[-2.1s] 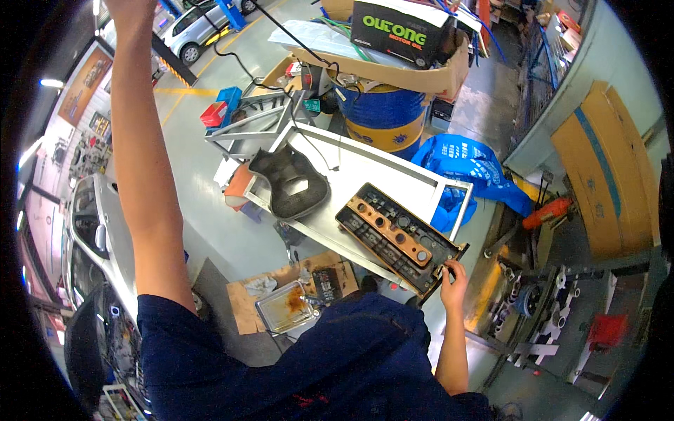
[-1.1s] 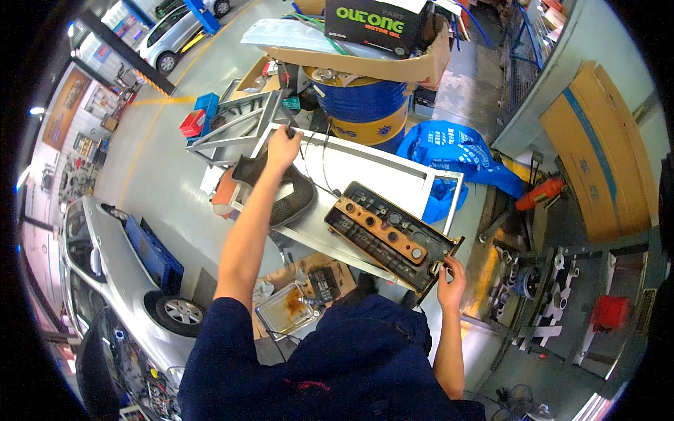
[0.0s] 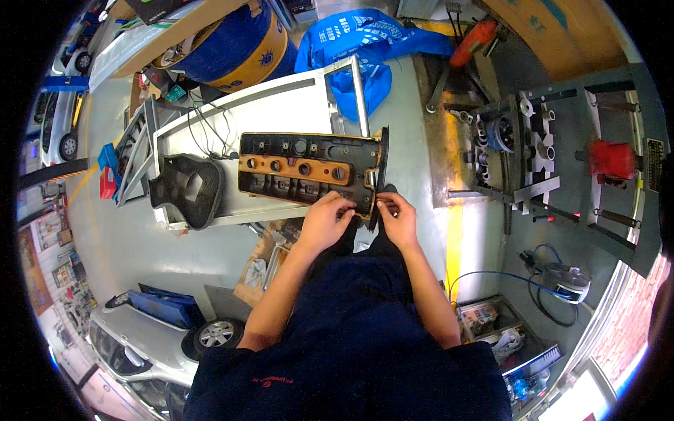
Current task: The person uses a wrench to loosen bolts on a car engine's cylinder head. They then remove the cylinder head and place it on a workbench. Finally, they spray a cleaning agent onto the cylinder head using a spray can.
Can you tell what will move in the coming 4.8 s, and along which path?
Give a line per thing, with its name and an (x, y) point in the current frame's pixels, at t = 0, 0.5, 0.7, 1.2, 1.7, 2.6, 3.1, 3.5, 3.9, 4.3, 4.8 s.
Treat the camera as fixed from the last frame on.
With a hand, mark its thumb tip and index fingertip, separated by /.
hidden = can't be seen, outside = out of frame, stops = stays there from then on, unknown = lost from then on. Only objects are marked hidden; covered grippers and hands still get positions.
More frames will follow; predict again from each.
left hand: (351, 213)/(351, 208) (362, 220)/(359, 216) (362, 219)/(358, 215) (361, 223)/(356, 215) (392, 224)/(392, 214) (367, 193)/(361, 189) (366, 191)/(361, 188) (360, 186)/(359, 179) (342, 190)/(338, 185) (330, 212)/(326, 209) (368, 173)/(367, 169)
right hand: (380, 203)/(380, 196) (375, 212)/(376, 205) (373, 212)/(374, 205) (372, 210)/(373, 204) (388, 213)/(387, 209) (380, 201)/(381, 193) (368, 193)/(371, 185) (367, 194)/(369, 186) (368, 190)/(371, 186) (374, 179)/(378, 183) (430, 197)/(433, 192)

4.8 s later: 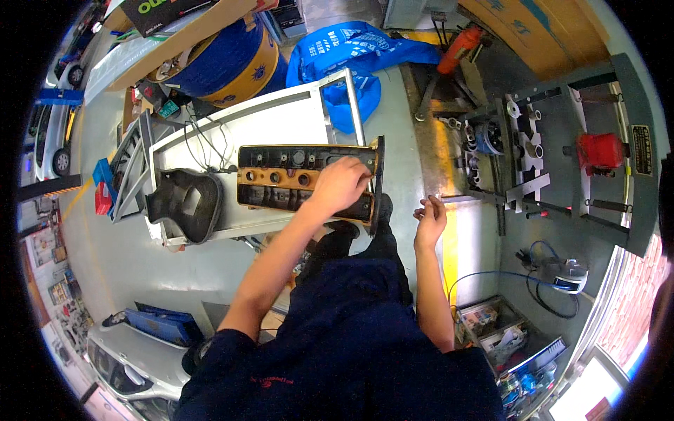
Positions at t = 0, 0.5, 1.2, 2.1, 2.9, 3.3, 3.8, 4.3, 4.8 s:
left hand: (366, 180)/(365, 177) (371, 172)/(365, 170) (331, 162)/(330, 157) (367, 153)/(365, 149) (300, 121)/(301, 114) (370, 148)/(367, 141) stops
right hand: (426, 202)/(428, 196) (408, 206)/(409, 200) (371, 178)/(374, 175) (375, 159)/(378, 151) (373, 151)/(377, 143) stops

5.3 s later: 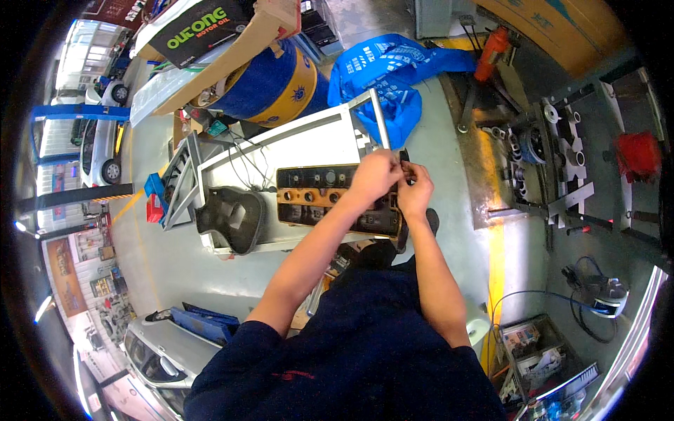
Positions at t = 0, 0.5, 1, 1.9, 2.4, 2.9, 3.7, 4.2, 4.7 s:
left hand: (396, 170)/(392, 164) (358, 153)/(357, 147) (394, 170)/(395, 163) (376, 163)/(376, 157) (384, 192)/(382, 187) (393, 193)/(392, 189) stops
right hand: (401, 174)/(405, 164) (400, 173)/(405, 164) (401, 174)/(404, 164) (410, 181)/(412, 174) (409, 192)/(408, 185) (403, 191)/(403, 186) stops

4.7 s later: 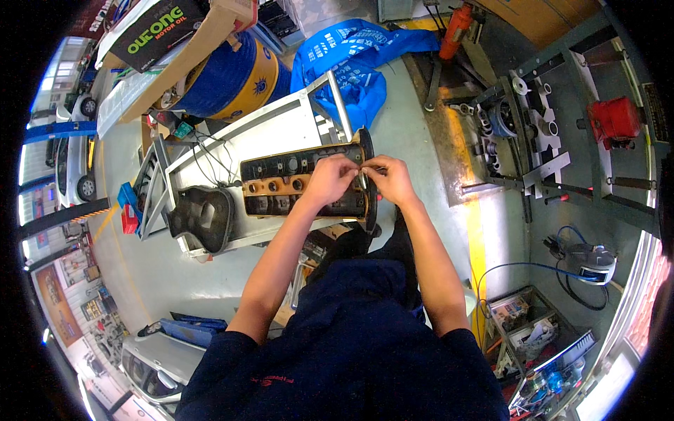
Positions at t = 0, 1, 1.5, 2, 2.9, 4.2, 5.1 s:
black and copper engine valve cover: (305, 184) (305, 184) (305, 182) (285, 184) (312, 351) outside outside
left hand: (354, 173)/(354, 170) (235, 225)/(228, 225) (302, 280)/(296, 279) (407, 325)/(403, 326) (422, 335)/(422, 334) (450, 344)/(453, 337) outside
right hand: (366, 170)/(364, 167) (404, 182)/(403, 177) (366, 154)/(376, 148) (335, 142)/(341, 125) (301, 342)/(275, 333) outside outside

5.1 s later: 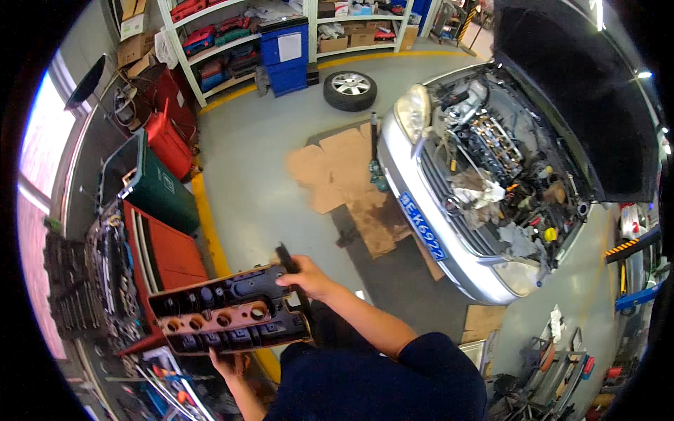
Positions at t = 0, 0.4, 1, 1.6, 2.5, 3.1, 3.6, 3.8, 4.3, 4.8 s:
black and copper engine valve cover: (232, 314) (153, 289) (107, 291) stops
left hand: (209, 350)/(213, 332) (149, 330)/(150, 319) (116, 306)/(121, 307) (117, 304)/(127, 307) (256, 102)/(253, 106) (371, 16)/(386, 23) (417, 22)/(420, 28) (424, 32)/(424, 32) (394, 25)/(398, 30) (362, 38)/(359, 37)
right hand: (278, 283)/(272, 270) (202, 201)/(201, 211) (259, 190)/(263, 198) (265, 160)/(266, 167) (364, 133)/(357, 141) (402, 36)/(398, 40) (427, 36)/(421, 42) (427, 34)/(417, 35) (399, 26)/(399, 24) (398, 45)/(399, 47)

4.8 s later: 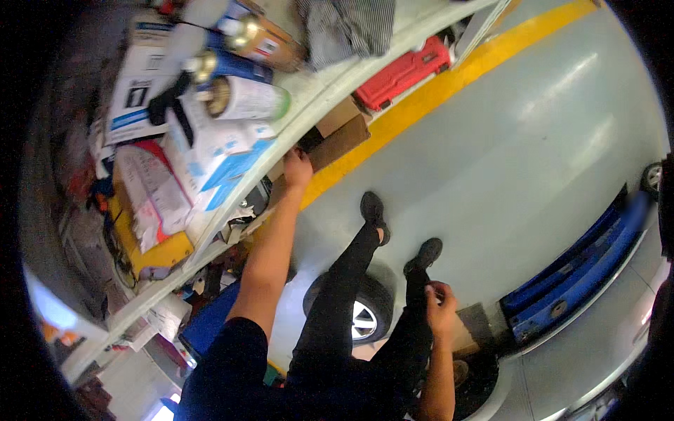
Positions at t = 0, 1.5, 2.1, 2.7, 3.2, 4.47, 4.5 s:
left hand: (305, 154)/(295, 145) outside outside outside outside outside outside
right hand: (427, 291)/(430, 289) outside outside outside outside outside outside

